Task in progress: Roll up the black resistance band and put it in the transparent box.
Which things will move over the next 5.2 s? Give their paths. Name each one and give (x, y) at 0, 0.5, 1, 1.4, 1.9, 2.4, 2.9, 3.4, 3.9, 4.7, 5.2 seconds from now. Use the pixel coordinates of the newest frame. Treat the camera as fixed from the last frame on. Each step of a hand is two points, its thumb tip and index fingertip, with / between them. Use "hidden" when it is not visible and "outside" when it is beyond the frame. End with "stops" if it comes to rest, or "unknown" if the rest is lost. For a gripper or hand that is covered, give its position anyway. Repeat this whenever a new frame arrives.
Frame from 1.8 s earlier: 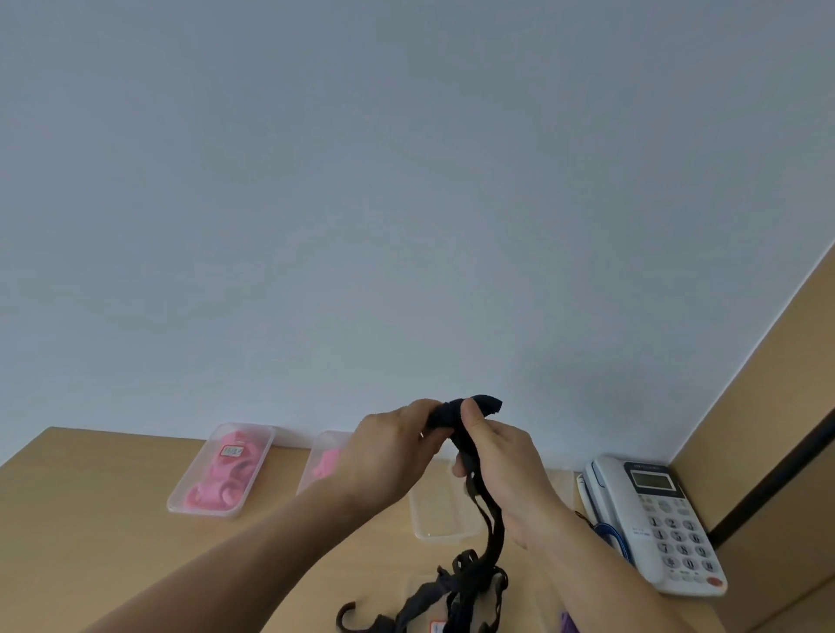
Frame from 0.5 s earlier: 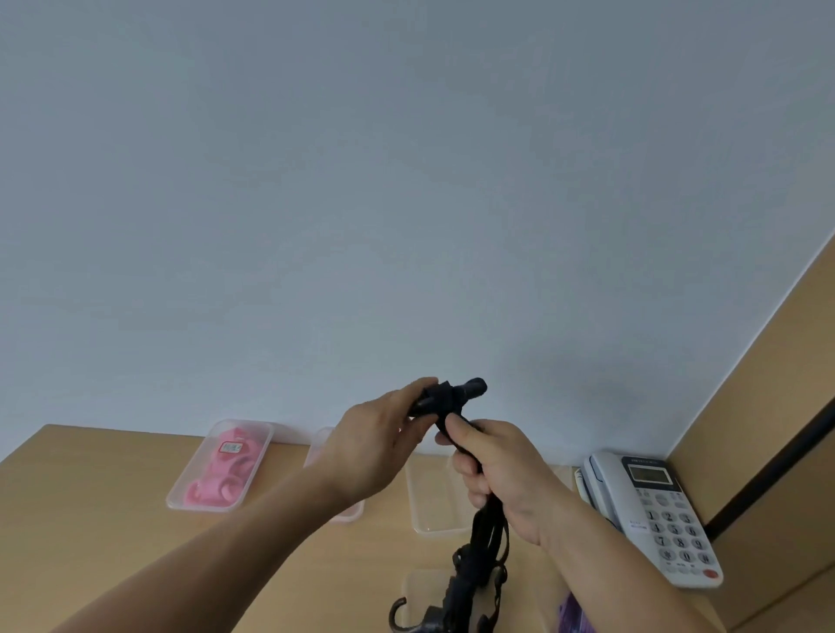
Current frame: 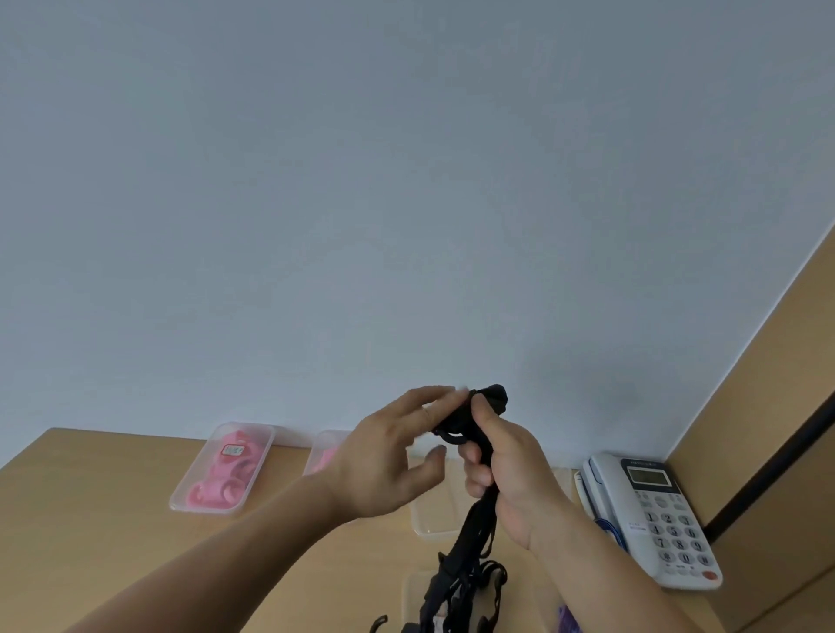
left hand: (440, 445)/(463, 379) (443, 423)/(458, 399) (455, 452)/(450, 371) (452, 435)/(452, 424) (460, 461)/(479, 407) (461, 435)/(471, 413) (452, 453)/(485, 403) (467, 432)/(453, 437) (456, 446)/(456, 436) (452, 435)/(463, 386) (463, 442)/(478, 423)
right hand: (471, 396)/(443, 421) (464, 418)/(456, 457) (489, 399)/(466, 425) (474, 420)/(481, 467) (485, 410)/(489, 457) (488, 406)/(475, 453) (485, 402)/(470, 433) (484, 405)/(462, 434) (468, 411)/(459, 447) (468, 409)/(457, 434) (479, 422)/(468, 434)

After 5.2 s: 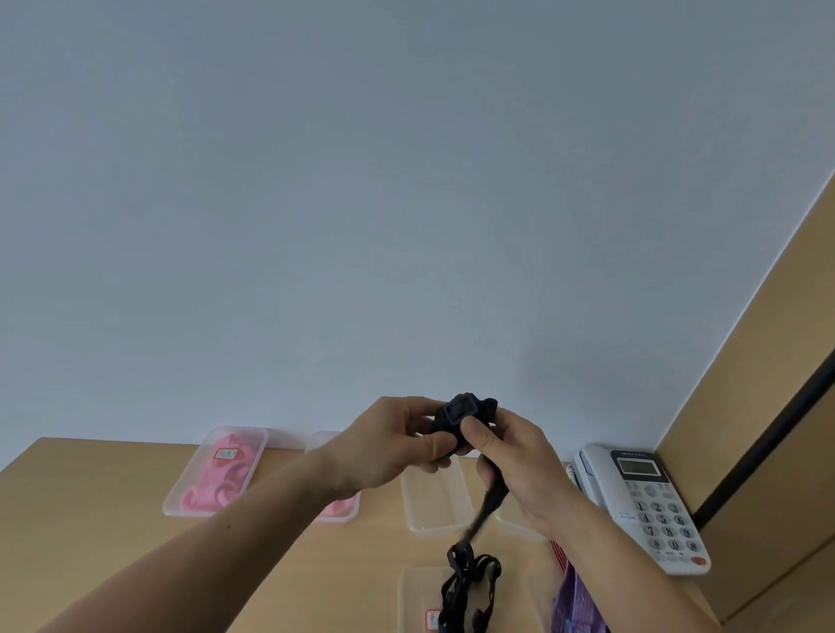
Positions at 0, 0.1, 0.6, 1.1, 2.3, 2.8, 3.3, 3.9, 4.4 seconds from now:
black strap with hooks: (463, 420) (463, 413) (477, 421) (462, 432) (412, 447) (434, 442) (430, 456) (421, 477) (429, 470)
left hand: (450, 437)/(465, 418) (454, 433)/(456, 402) (456, 453)/(465, 414) (458, 472)/(463, 452) (402, 446)/(424, 457) (438, 453)/(436, 465) (424, 464)/(402, 466) (407, 490)/(401, 471) (415, 471)/(415, 461)
right hand: (464, 417)/(455, 429) (462, 410)/(451, 424) (464, 416)/(467, 399) (453, 412)/(467, 387) (424, 447)/(432, 447) (442, 466)/(448, 439) (444, 472)/(429, 449) (447, 473)/(423, 461) (452, 469)/(444, 463)

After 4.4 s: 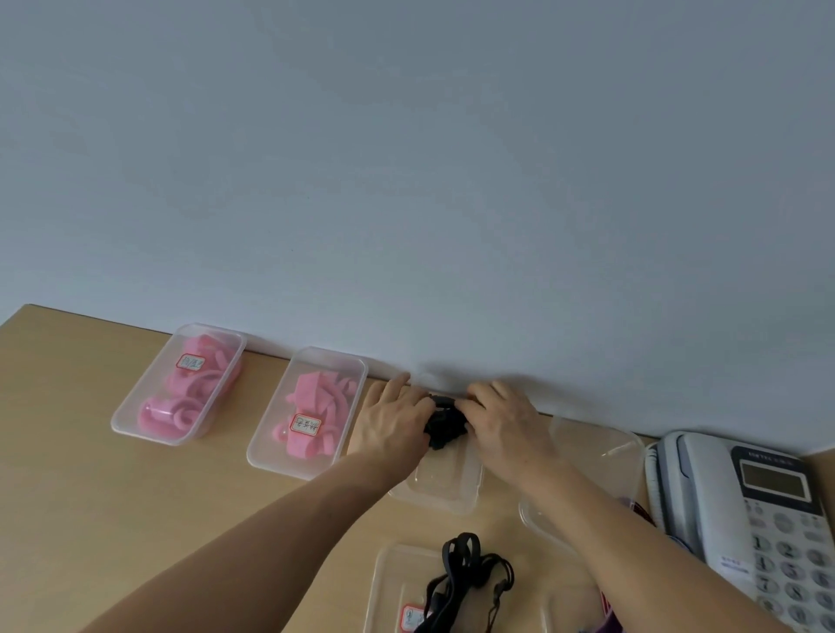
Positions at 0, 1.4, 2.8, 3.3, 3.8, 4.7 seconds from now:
black strap with hooks: (444, 422) (425, 472) stops
black strap with hooks: (459, 587) (441, 630) (466, 555) (493, 475) (536, 549) (501, 530)
left hand: (423, 422)/(427, 404) (387, 617)/(402, 576) outside (369, 562)/(315, 591) outside (355, 507)/(351, 549)
right hand: (475, 427)/(466, 417) outside/(422, 610) (488, 586)/(393, 602) (413, 562)/outside (511, 600)/outside (443, 578)/(405, 591)

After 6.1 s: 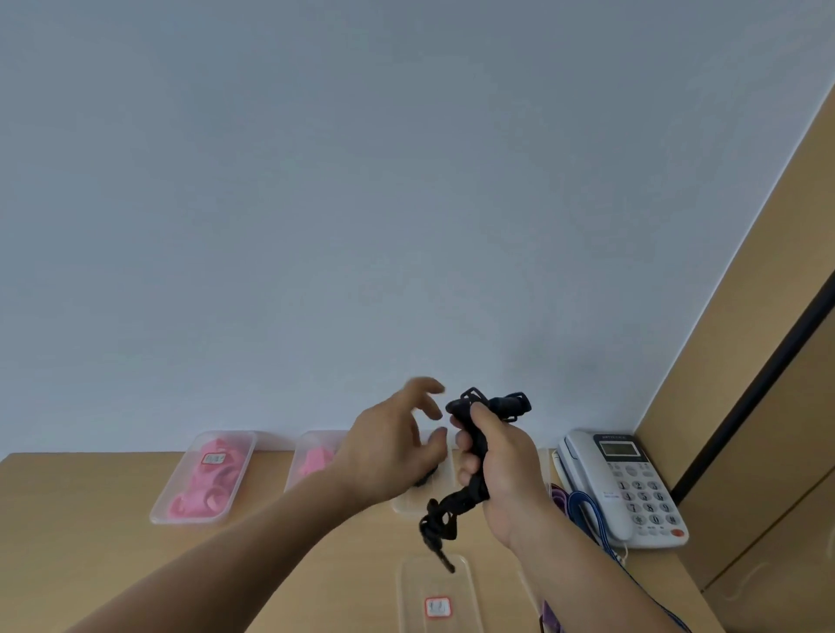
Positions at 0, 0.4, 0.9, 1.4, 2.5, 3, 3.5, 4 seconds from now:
black strap with hooks: (479, 441) (473, 434) (475, 446) (475, 450) (465, 430) (468, 440) (475, 425) (460, 425)
left hand: (437, 431)/(442, 404) (448, 412)/(454, 441) (450, 424)/(434, 443) (433, 444)/(436, 455) (431, 410)/(435, 405) (419, 421)/(439, 417) (449, 419)/(467, 410) (416, 413)/(440, 382)
right hand: (466, 409)/(444, 424) (463, 407)/(453, 442) (470, 405)/(452, 451) (471, 402)/(454, 461) (448, 401)/(435, 429) (459, 396)/(435, 415) (475, 391)/(446, 418) (470, 393)/(426, 428)

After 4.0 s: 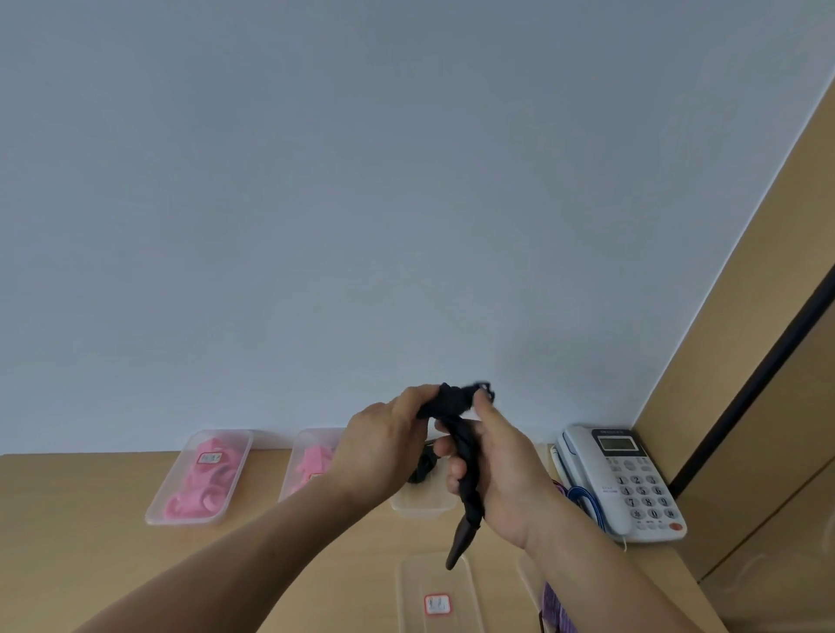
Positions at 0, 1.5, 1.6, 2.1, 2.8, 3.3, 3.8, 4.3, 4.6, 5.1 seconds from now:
black strap with hooks: (459, 424) (454, 431) (453, 435) (455, 432) (419, 436) (399, 420) (399, 470) (423, 441) (417, 483) (420, 498)
left hand: (415, 412)/(439, 381) (443, 423)/(462, 424) (441, 438)/(454, 430) (463, 422)/(440, 428) (431, 447)/(408, 431) (396, 445)/(392, 438) (394, 451)/(393, 449) (410, 447)/(407, 435) (396, 488)/(391, 460) (410, 492)/(396, 483)
right hand: (469, 392)/(425, 427) (451, 424)/(463, 448) (454, 439)/(463, 455) (465, 398)/(471, 377) (426, 407)/(420, 406) (404, 426)/(416, 416) (392, 461)/(394, 451) (435, 454)/(416, 436) (431, 484)/(406, 476) (433, 502)/(411, 489)

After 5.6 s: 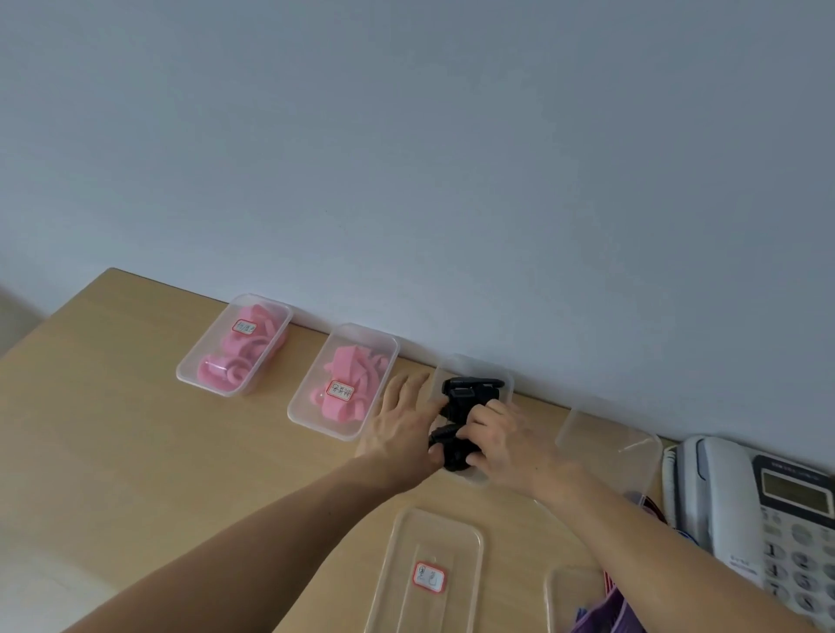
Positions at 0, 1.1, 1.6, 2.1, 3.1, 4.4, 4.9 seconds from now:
transparent lid with red-edged label: (427, 578) (427, 578) (419, 600) (426, 606) (465, 416) (475, 421) (464, 429)
left hand: (441, 438)/(449, 391) (420, 454)/(446, 407) (370, 522)/(402, 476) (377, 506)/(396, 484) (427, 379)/(421, 400) (498, 423)/(487, 368) (489, 436)/(480, 373)
right hand: (466, 449)/(456, 428) (471, 488)/(482, 447) (399, 576)/(477, 568) (430, 563)/(477, 570) (483, 383)/(496, 400) (519, 381)/(525, 402) (516, 378)/(513, 398)

